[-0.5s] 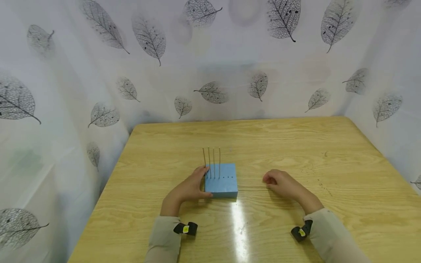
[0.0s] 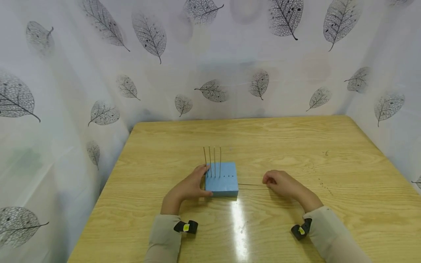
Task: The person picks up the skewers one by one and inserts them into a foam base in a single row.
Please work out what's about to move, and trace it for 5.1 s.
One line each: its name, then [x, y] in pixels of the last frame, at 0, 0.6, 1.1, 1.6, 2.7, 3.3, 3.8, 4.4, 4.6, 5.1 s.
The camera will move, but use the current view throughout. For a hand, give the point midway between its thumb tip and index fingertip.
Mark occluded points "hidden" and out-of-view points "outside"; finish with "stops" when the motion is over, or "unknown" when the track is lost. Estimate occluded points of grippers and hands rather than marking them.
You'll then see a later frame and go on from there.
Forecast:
thin wooden skewer: [263, 185] [266, 178] [262, 158] [249, 148] [228, 154] [224, 159] stops
right hand: [265, 184] [268, 176] [262, 161] [248, 153] [226, 158] [223, 164] [225, 167] [225, 168] [228, 167] [244, 169]

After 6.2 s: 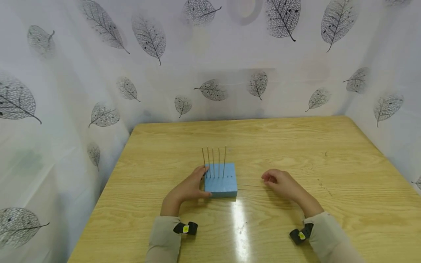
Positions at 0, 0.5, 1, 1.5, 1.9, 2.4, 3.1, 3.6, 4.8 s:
thin wooden skewer: [261, 186] [261, 186] [261, 186] [262, 186] [263, 181] [259, 172] [254, 159] [250, 153] [232, 155]
right hand: [264, 182] [262, 186] [262, 186] [263, 185] [264, 180] [260, 173] [255, 163] [250, 157] [231, 157]

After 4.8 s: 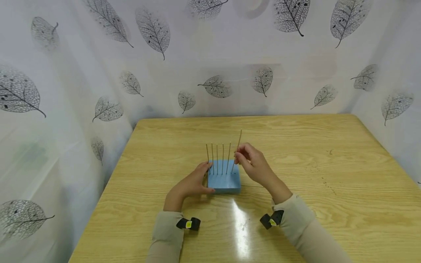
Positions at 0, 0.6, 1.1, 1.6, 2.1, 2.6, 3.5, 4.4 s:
thin wooden skewer: [264, 187] [264, 187] [264, 187] [264, 187] [264, 187] [264, 187] [264, 187] [268, 179]
right hand: [235, 155] [231, 164] [231, 164] [238, 164] [255, 167] [267, 173] [269, 183] [269, 179]

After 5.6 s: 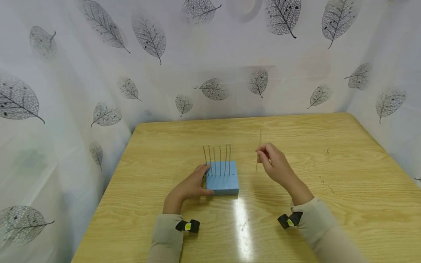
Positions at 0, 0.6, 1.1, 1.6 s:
thin wooden skewer: [259, 151] [244, 150] [237, 152] [234, 155]
right hand: [257, 154] [242, 152] [235, 153] [232, 159]

